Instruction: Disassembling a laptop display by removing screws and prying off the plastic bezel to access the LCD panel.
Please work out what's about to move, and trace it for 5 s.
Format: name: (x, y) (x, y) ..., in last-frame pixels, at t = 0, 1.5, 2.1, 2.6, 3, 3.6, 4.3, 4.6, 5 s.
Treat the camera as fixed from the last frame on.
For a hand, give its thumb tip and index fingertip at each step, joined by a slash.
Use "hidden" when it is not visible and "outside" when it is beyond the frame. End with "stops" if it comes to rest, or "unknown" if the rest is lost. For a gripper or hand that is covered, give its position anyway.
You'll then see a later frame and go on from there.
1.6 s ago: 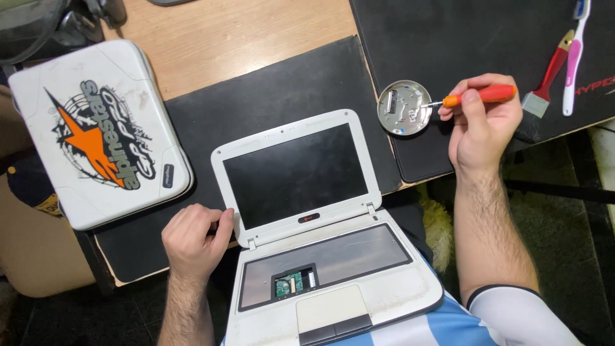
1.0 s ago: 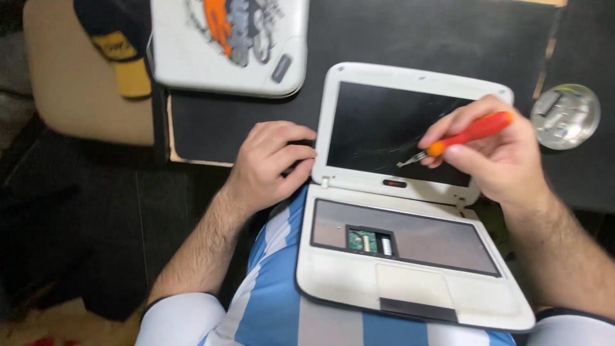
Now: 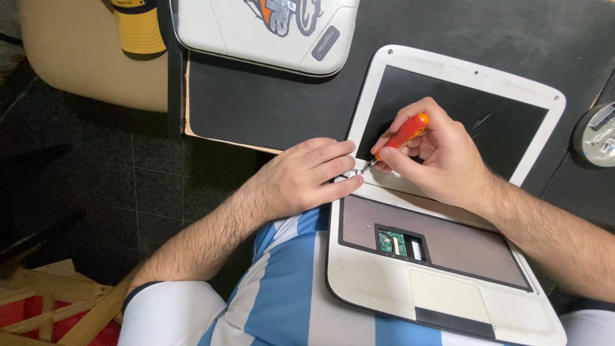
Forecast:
white netbook laptop: (432, 197) (427, 201) (422, 206) (422, 205) (422, 204) (419, 204) stops
red and orange screwdriver: (397, 141) hidden (372, 180) (373, 181) (371, 181) hidden hidden hidden hidden
left hand: (348, 171)/(357, 180) (345, 177)/(353, 176) (347, 181)/(348, 174) (348, 182)/(349, 174) (348, 183)/(349, 174) (348, 178)/(347, 176) (350, 176)/(350, 176) (346, 172)/(346, 179) (347, 173)/(342, 176)
right hand: (382, 152)/(395, 133) (374, 185)/(401, 196) (376, 196)/(407, 199) (375, 199)/(404, 201) (364, 202)/(403, 200) (355, 189)/(394, 202) (404, 181)/(403, 203) (393, 189)/(394, 210) (392, 186)/(391, 207)

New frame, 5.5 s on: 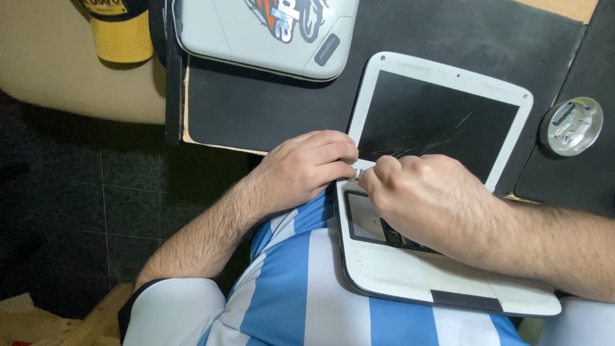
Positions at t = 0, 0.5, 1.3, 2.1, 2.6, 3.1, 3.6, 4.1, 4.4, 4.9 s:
red and orange screwdriver: hidden hidden (525, 182) (501, 173) (528, 176) outside outside (580, 97) (440, 26) (437, 23)
left hand: (349, 169)/(349, 175) (350, 167)/(350, 174) (358, 182)/(378, 180) (387, 179)/(379, 170) (386, 174)/(386, 162) (386, 175)/(375, 158) (397, 142)/(379, 136) (381, 113)/(376, 82) (371, 104)/(374, 81) (376, 107)/(373, 81)
right hand: (400, 177)/(396, 197) (363, 173)/(394, 180) (512, 193)/(521, 168) (492, 178)/(497, 162) (516, 173)/(530, 168) outside outside (565, 85)/(584, 88) (416, 33)/(449, 10) (417, 30)/(450, 5)

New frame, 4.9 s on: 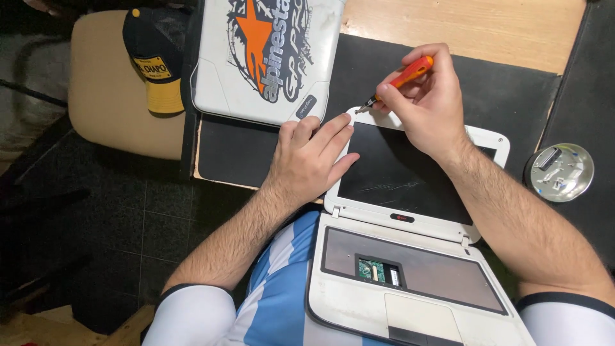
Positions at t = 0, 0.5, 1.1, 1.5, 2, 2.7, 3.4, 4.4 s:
red and orange screwdriver: (398, 82) (398, 81) (402, 83) (397, 87) (375, 107) hidden hidden hidden
right hand: (382, 87)/(407, 68) (381, 86)/(404, 68) (382, 88)/(407, 71) (379, 92)/(404, 75) (368, 114)/(365, 90) (373, 97)/(377, 103) (371, 106)/(377, 104) (384, 106)/(380, 114)

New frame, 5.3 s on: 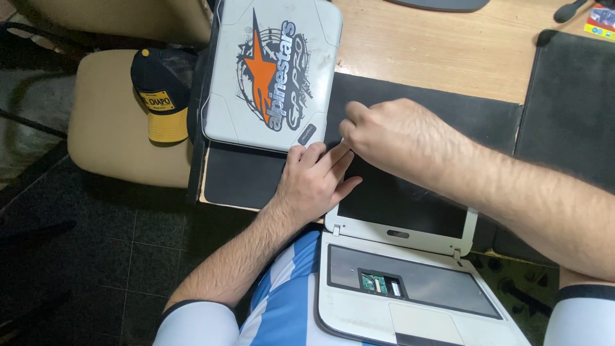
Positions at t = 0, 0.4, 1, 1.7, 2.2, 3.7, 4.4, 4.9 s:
white netbook laptop: (397, 244) (397, 243) (397, 244) (398, 243) (397, 244) (403, 247) (425, 217) (421, 194)
left hand: (360, 180)/(352, 155) (360, 180)/(352, 154) (360, 180)/(352, 156) (360, 179)/(352, 156) (362, 180)/(351, 155) (321, 260)/(345, 251) (352, 239)/(332, 219) (356, 191)/(335, 173)
right hand: (365, 135)/(366, 131) (367, 128)/(365, 124) (365, 130)/(370, 128) (371, 128)/(368, 121) (364, 133)/(366, 131) (590, 215)/(601, 213) (508, 271)/(558, 248) (475, 201)/(531, 173)

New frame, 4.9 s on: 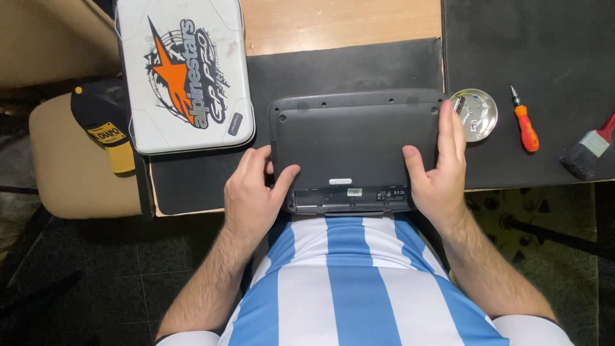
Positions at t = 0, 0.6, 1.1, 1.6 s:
white netbook laptop: (356, 152) (351, 153) (361, 147) (377, 164)
left hand: (295, 166)/(272, 154) (297, 170)/(276, 146) (298, 189)/(274, 155) (293, 204)/(265, 181)
right hand: (410, 144)/(448, 102) (406, 142)/(427, 102) (426, 153)/(500, 116) (448, 190)/(511, 159)

